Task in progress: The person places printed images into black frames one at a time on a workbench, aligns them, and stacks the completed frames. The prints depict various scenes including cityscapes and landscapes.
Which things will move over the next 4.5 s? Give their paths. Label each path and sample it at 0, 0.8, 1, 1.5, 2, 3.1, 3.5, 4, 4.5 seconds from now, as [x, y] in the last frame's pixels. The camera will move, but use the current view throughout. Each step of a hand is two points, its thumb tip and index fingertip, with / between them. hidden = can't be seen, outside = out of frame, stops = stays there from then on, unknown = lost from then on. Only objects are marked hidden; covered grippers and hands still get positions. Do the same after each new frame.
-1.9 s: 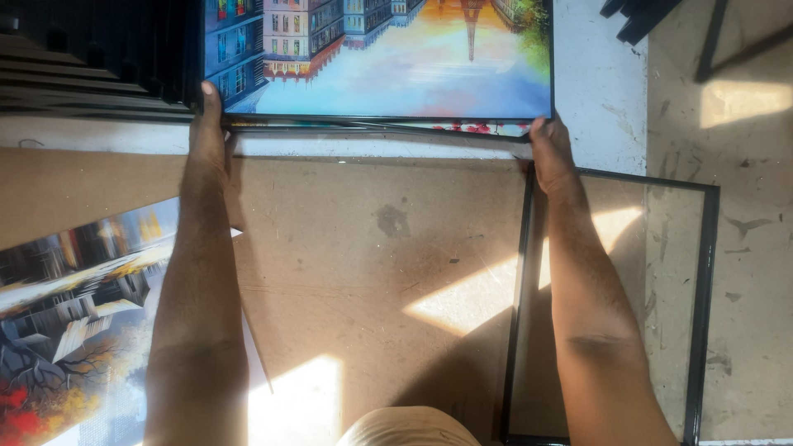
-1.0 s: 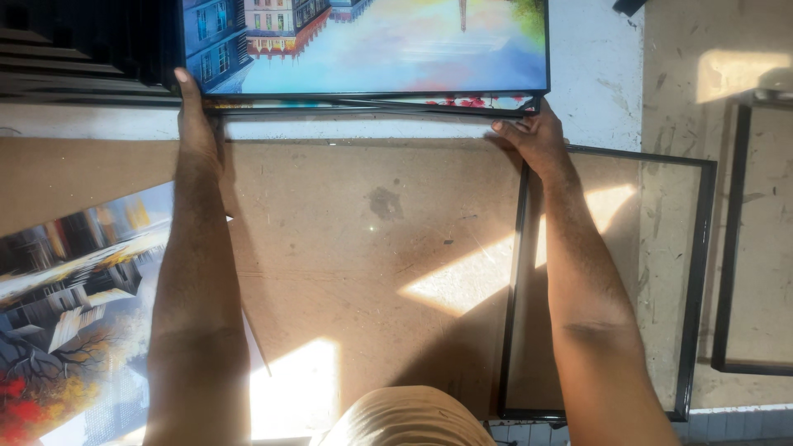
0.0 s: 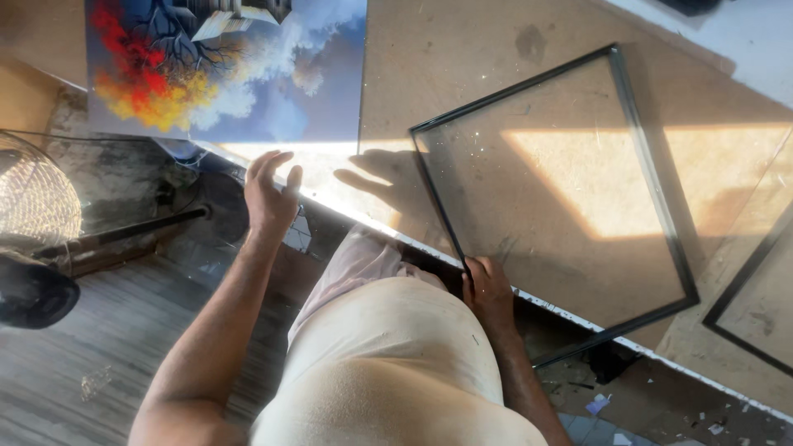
autumn tree landscape print: [229, 56] [286, 51] [287, 57] [314, 63] [367, 103] [471, 149] [469, 148] [465, 146] [459, 152]
black picture frame: [555, 211] [605, 204] [605, 204] [605, 204] [605, 204] [605, 204] [605, 204] [605, 204] [448, 152]
left hand: [294, 172]/[286, 160] [179, 138]/[162, 122] [180, 137]/[168, 130] [155, 109]/[161, 111] [208, 119]/[209, 109] [324, 132]/[325, 116] [323, 139]/[321, 120] [326, 140]/[323, 118] [328, 156]/[326, 123]
right hand: [465, 277]/[469, 261] [390, 177]/[422, 157] [393, 169]/[424, 160] [432, 156]/[444, 136] [449, 216]/[468, 189] [525, 289]/[550, 266] [529, 285]/[554, 264] [530, 286]/[553, 266] [522, 292]/[550, 267]

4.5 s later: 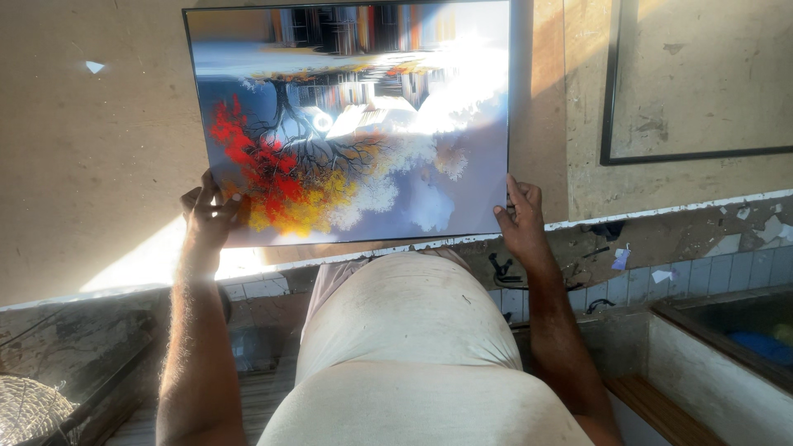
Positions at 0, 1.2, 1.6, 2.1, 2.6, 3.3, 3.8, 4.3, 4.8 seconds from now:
autumn tree landscape print: [357, 124] [376, 145] [368, 149] [354, 141] [347, 135] [349, 128] [357, 116] [342, 102] [356, 100]
black picture frame: [357, 124] [385, 139] [380, 141] [356, 138] [347, 133] [351, 131] [360, 130] [347, 129] [365, 109]
left hand: [245, 199]/[222, 169] [227, 258]/[233, 249] [220, 261]/[235, 245] [216, 252]/[226, 238] [223, 247]/[232, 239] [211, 142]/[191, 129] [178, 29]/[181, 26] [99, 65]/[119, 76] [171, 21]/[163, 5]
right hand: [496, 211]/[507, 174] [517, 242]/[519, 235] [521, 238]/[525, 225] [510, 229]/[512, 213] [508, 216]/[504, 210] [510, 116]/[533, 92] outside outside outside

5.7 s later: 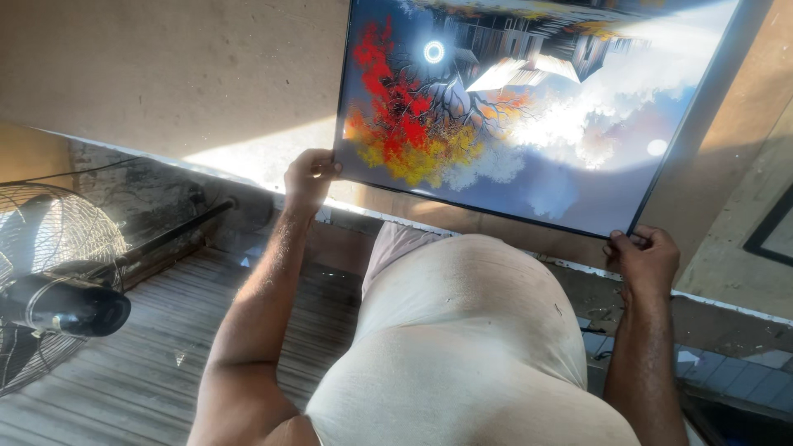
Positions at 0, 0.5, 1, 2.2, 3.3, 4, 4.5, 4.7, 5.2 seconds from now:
autumn tree landscape print: [518, 97] [519, 113] [547, 92] [557, 55] [535, 91] [575, 110] [622, 20] outside hidden
black picture frame: [518, 97] [513, 110] [538, 94] [529, 77] [512, 82] [549, 99] [602, 28] outside outside
left hand: [338, 165]/[332, 157] [422, 191]/[422, 145] [483, 207]/[491, 163] [551, 35]/outside [344, 151]/[335, 145] [348, 155]/[356, 140] [321, 95]/[334, 50] outside outside
right hand: [616, 229]/[626, 225] [535, 216]/[573, 182] [511, 209]/[544, 176] [515, 210]/[542, 172] [601, 221]/[624, 216] [671, 244]/[669, 224] [709, 266]/[717, 232] outside outside

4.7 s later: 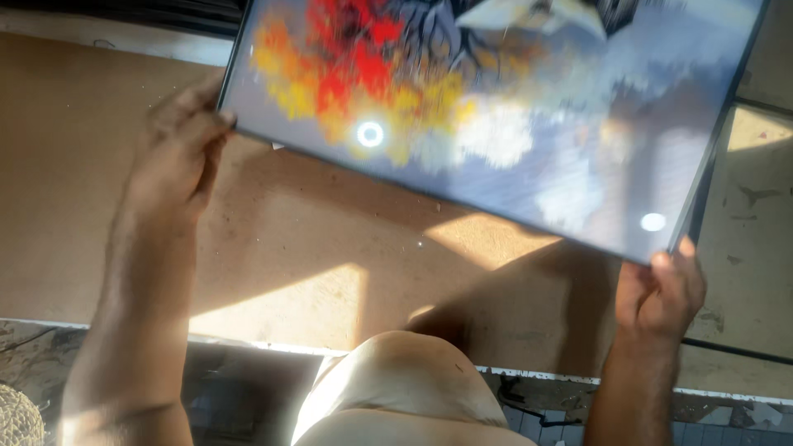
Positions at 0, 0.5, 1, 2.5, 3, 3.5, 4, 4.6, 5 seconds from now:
autumn tree landscape print: [483, 99] outside outside [445, 123] stops
black picture frame: [483, 99] outside outside [439, 54] stops
triangular white paper scrap: [276, 146] [276, 146] [276, 146] hidden [362, 288] hidden hidden [542, 381] hidden
left hand: [227, 123]/[234, 91] outside [281, 5]/outside [350, 273]/[323, 242] [354, 267]/[329, 239] [428, 320]/[454, 307] [405, 301]/[402, 296] [504, 357]/[512, 340] [468, 331]/[468, 317]
right hand: [651, 263]/[663, 234] [630, 77]/[633, 45] [613, 72]/[618, 46] [500, 286]/[535, 260] [493, 298]/[527, 274] [450, 221]/[454, 212] [464, 264]/[465, 263] [522, 375]/[521, 370] [675, 388]/[692, 393]

